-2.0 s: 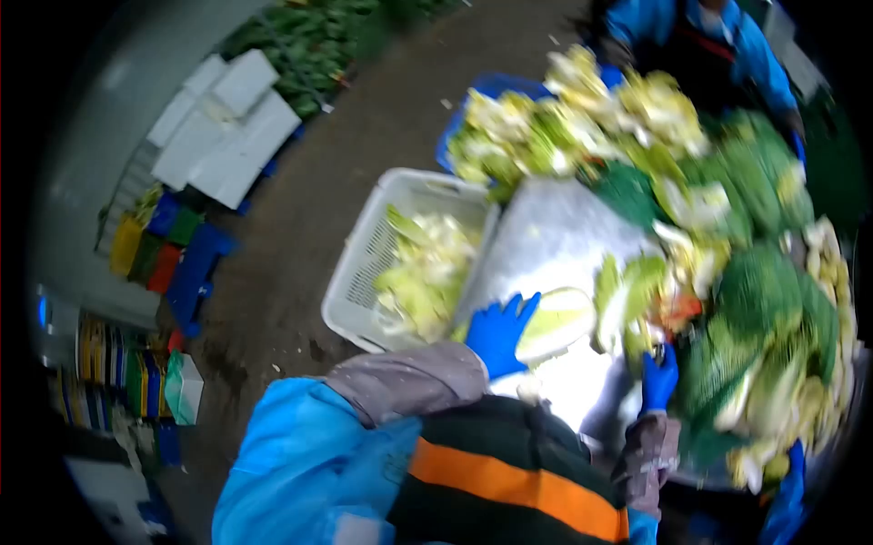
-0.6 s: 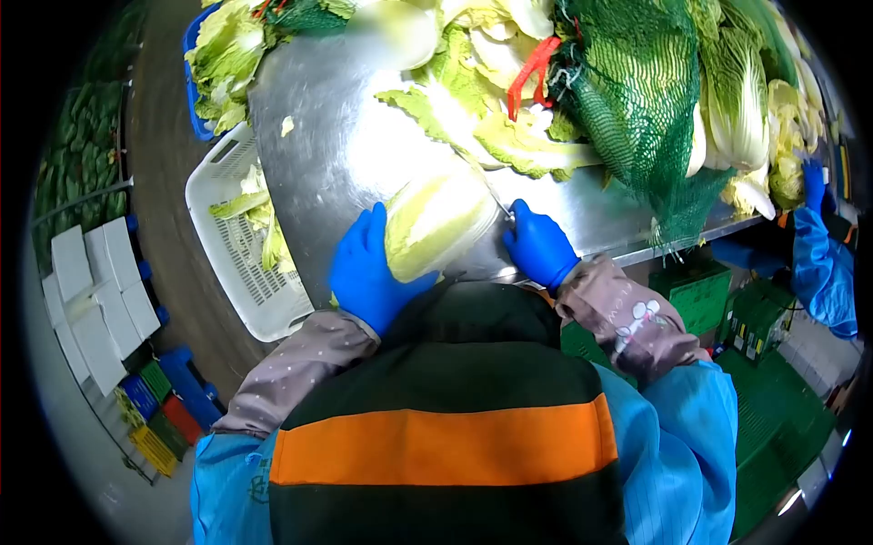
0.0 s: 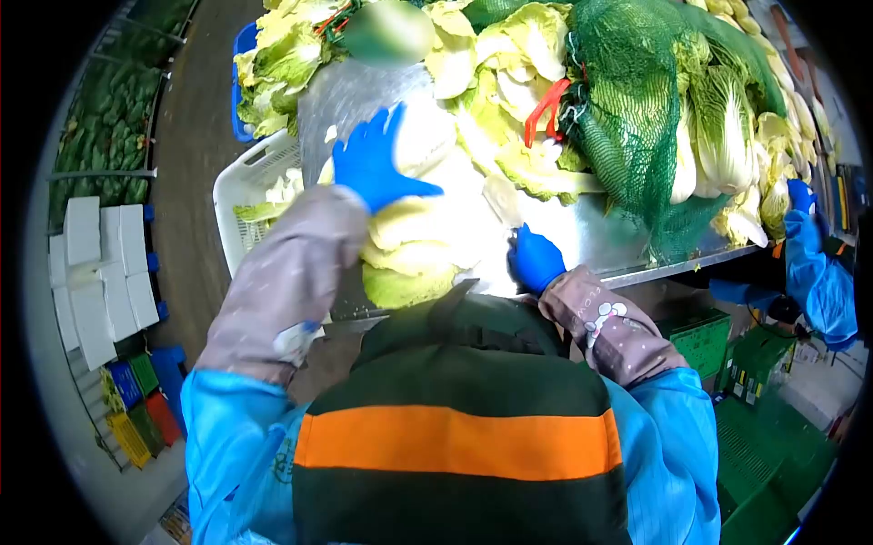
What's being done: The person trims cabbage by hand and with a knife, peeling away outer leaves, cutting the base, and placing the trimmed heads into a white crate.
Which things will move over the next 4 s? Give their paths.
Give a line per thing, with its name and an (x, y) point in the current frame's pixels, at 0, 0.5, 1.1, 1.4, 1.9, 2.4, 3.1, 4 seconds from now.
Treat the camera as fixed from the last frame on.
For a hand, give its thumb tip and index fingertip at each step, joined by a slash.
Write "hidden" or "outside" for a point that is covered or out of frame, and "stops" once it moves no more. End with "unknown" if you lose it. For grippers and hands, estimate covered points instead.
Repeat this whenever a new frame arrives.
napa cabbage head: (402, 150) (361, 172) (430, 256) (418, 257) (424, 184) (412, 215) (399, 254) (156, 245)
curved knife with wooden handle: (509, 215) (566, 194) (500, 195) (484, 189) (520, 144) (418, 148) (409, 177) (648, 127)
left hand: (422, 176)/(387, 104) (336, 156)/(352, 131) (381, 210)/(386, 177) (444, 249)/(441, 182) (381, 182)/(403, 156) (422, 250)/(385, 164) (400, 291)/(398, 195) (248, 362)/(88, 207)
right hand: (511, 248)/(516, 238) (541, 231)/(536, 221) (462, 208)/(502, 170) (445, 214)/(472, 168) (484, 148)/(494, 128) (429, 239)/(407, 164) (402, 204)/(394, 166) (597, 127)/(594, 102)

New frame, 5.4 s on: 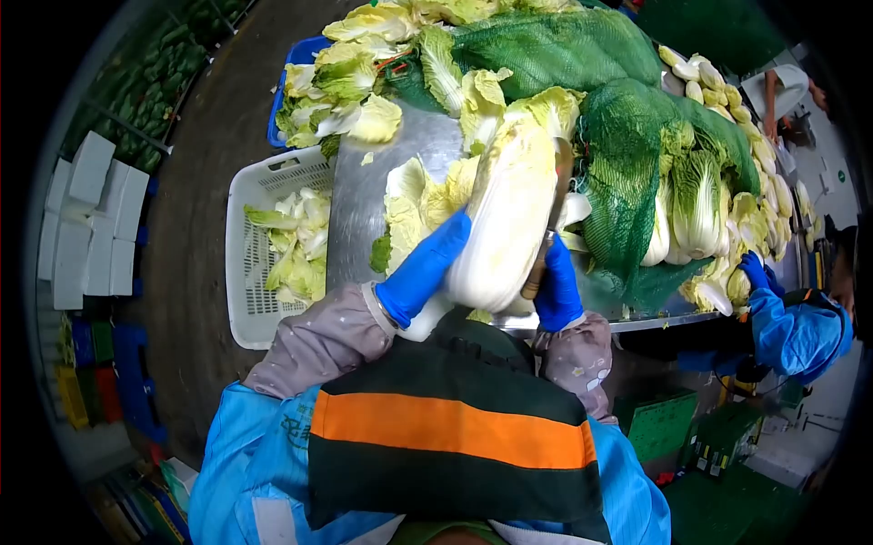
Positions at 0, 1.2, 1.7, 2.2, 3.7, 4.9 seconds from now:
napa cabbage head: (505, 215) (498, 228) (477, 239) (486, 213) (434, 295) (460, 272)
curved knife with wooden handle: (552, 218) hidden hidden (520, 232) (475, 310) (499, 241)
pale yellow cabbage leaf: hidden (458, 204) (339, 158) (419, 135) stops
left hand: (466, 223)/(477, 206) (443, 233)/(452, 243) (331, 180)/(345, 183) (471, 243)/(448, 209) (431, 340)/(419, 263) (468, 256)/(470, 226)
right hand: (544, 245)/(527, 217) (526, 254)/(482, 238) (512, 264)/(477, 248) (489, 256)/(503, 223) (498, 325)/(492, 305) (457, 292)/(473, 243)

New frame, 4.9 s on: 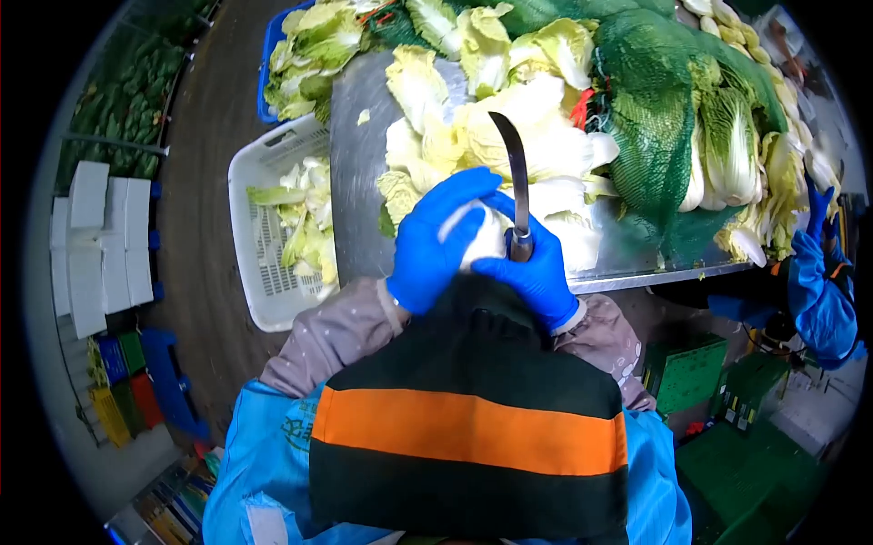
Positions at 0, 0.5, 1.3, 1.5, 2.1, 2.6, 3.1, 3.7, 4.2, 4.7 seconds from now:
napa cabbage head: (477, 238) (456, 221) (488, 200) (490, 185) (489, 169) (480, 161) (460, 178) (395, 137) (490, 164) (466, 220)
curved knife with wooden handle: (520, 198) (495, 212) (562, 154) (549, 150) (558, 122) (543, 110) (513, 125) (591, 177) (513, 235) (518, 139)
pale yellow cabbage leaf: hidden hidden hidden hidden hidden hidden hidden hidden (465, 158) (283, 102)
left hand: (485, 220)/(483, 182) (439, 172)/(456, 153) (378, 146)/(355, 135) (488, 203)/(479, 143) (434, 206)/(424, 187) (455, 184)/(434, 156) (424, 202)/(392, 119) (325, 183)/(337, 145) (446, 223)/(435, 211) (216, 133)/(258, 112)
right hand: (475, 264)/(490, 201) (464, 245)/(480, 189) (508, 217)/(521, 156) (504, 206)/(518, 148) (516, 166)/(529, 124) (503, 157)/(517, 121) (473, 185)/(485, 126) (558, 183)/(545, 148) (520, 180)/(493, 166) (504, 218)/(467, 194)

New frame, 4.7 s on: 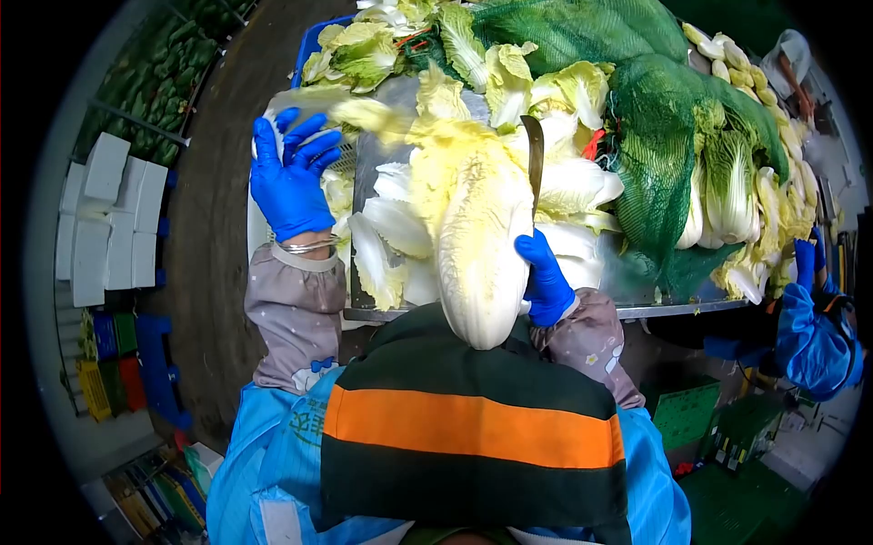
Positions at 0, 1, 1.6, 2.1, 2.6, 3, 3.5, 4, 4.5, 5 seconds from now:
napa cabbage head: (483, 238) (515, 198) (504, 195) (505, 193) (479, 213) (499, 205) (503, 197) (474, 228) (513, 185) (523, 207)
curved knife with wooden handle: (535, 170) (528, 278) (545, 211) (544, 214) (521, 218) (537, 201) (536, 208) (517, 223) (559, 197) (535, 268)
pale yellow cabbage leaf: hidden hidden hidden hidden hidden hidden hidden (347, 129) (408, 148) (408, 148)
left hand: (270, 124)/(308, 114) (468, 224)/(446, 184) (484, 220)/(455, 180) (494, 230)/(452, 173) (436, 167)/(448, 159) (451, 178)/(440, 162) (487, 238)/(452, 178) (358, 157)/(377, 153) (485, 220)/(486, 190) (466, 216)/(466, 181)
right hand: (518, 238)/(485, 216) (541, 221)/(508, 208) (512, 219)/(508, 203) (510, 219)/(508, 209) (478, 246)/(488, 219) (493, 230)/(504, 209) (498, 228)/(509, 206) (495, 241)/(486, 231) (533, 213)/(536, 179) (546, 218)/(522, 204)

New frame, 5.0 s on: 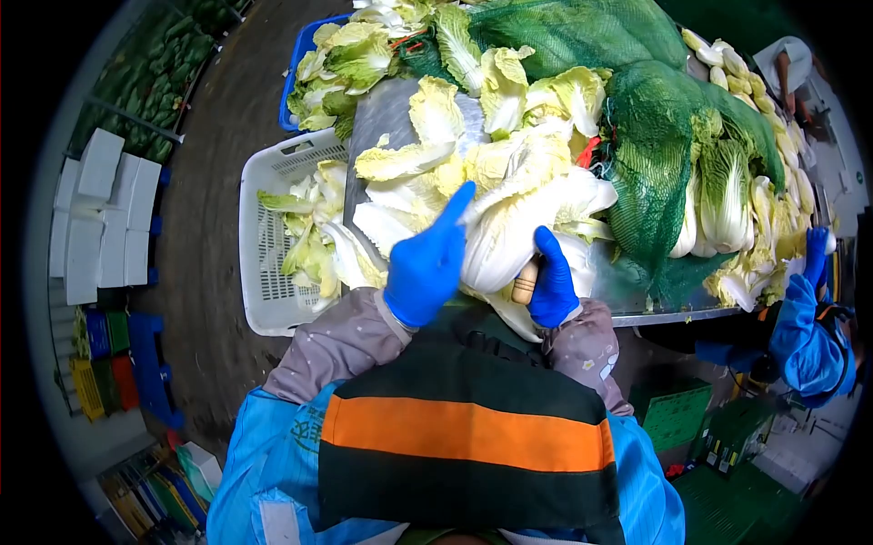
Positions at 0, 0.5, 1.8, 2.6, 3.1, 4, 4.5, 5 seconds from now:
napa cabbage head: (516, 218) (537, 226) (524, 270) (589, 265) (651, 263) (642, 272) (644, 284) (635, 284)
curved knife with wooden handle: (527, 279) hidden (617, 302) (647, 280) (691, 277) (690, 278) (684, 287) (683, 302)
left hand: (457, 228)/(458, 192) (497, 255)/(522, 237) (486, 264)/(506, 200) (579, 293)/(584, 203) (643, 275)/(655, 257) (621, 274)/(626, 253) (612, 283)/(631, 271) (584, 258)/(573, 209)
right hand: (538, 230)/(514, 214) (568, 233)/(521, 202) (622, 318)/(592, 262) (640, 295)/(611, 262) (689, 285)/(659, 254) (674, 295)/(657, 264) (670, 301)/(655, 275) (678, 302)/(656, 281)

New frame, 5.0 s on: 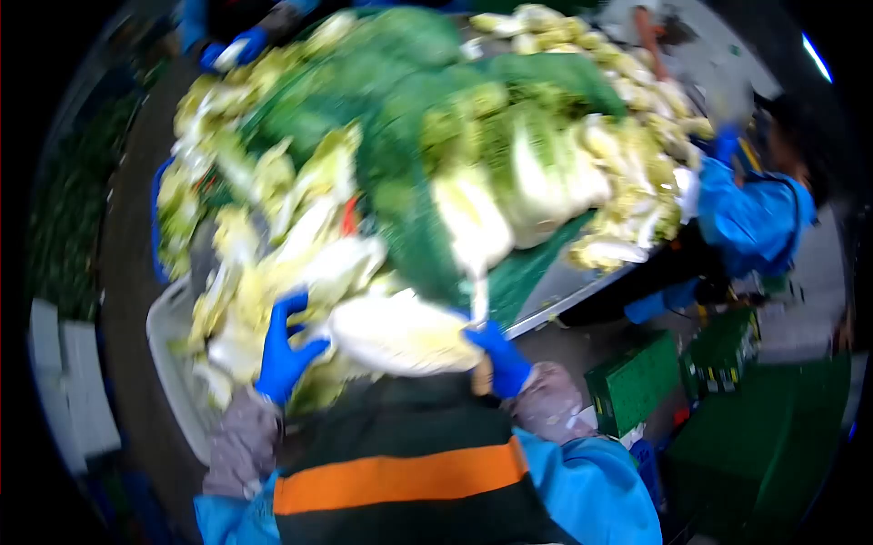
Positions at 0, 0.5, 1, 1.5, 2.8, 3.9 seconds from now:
napa cabbage head: (402, 335) (345, 350) (340, 350) (339, 350) (345, 357) (351, 364)
curved knife with wooden handle: (480, 324) (464, 339) (380, 393) (385, 382) (414, 356) (361, 369)
left hand: (326, 339)/(306, 298) (314, 348)/(342, 330) (299, 341)/(331, 333) (296, 340)/(331, 335) (296, 349)/(334, 347) (308, 355)/(345, 349)
right hand: (463, 331)/(440, 316) (448, 342)/(443, 316) (391, 399)/(397, 377) (392, 388)/(401, 368) (419, 363)/(428, 353) (374, 343)/(366, 314)

